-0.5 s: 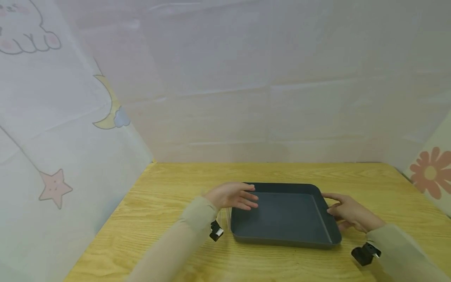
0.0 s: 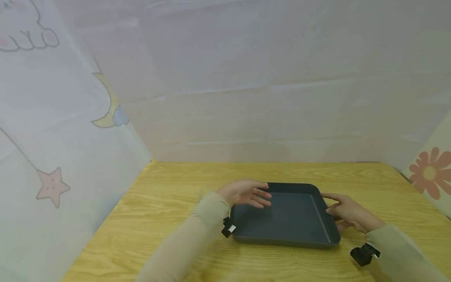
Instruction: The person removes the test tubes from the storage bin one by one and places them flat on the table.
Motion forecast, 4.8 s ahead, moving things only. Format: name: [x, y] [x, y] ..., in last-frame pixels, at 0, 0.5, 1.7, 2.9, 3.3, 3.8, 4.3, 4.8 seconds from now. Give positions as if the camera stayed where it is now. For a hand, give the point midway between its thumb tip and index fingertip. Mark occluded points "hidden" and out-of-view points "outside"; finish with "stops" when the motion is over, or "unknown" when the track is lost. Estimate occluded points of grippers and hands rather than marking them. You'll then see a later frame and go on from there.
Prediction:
clear glass test tube: [321, 219] [321, 219] [321, 219] [321, 219] [321, 218] [314, 217] [306, 210] [297, 208]
left hand: [273, 187] [282, 188] [309, 203] [320, 211] [327, 212] [322, 207] [315, 198] [303, 191]

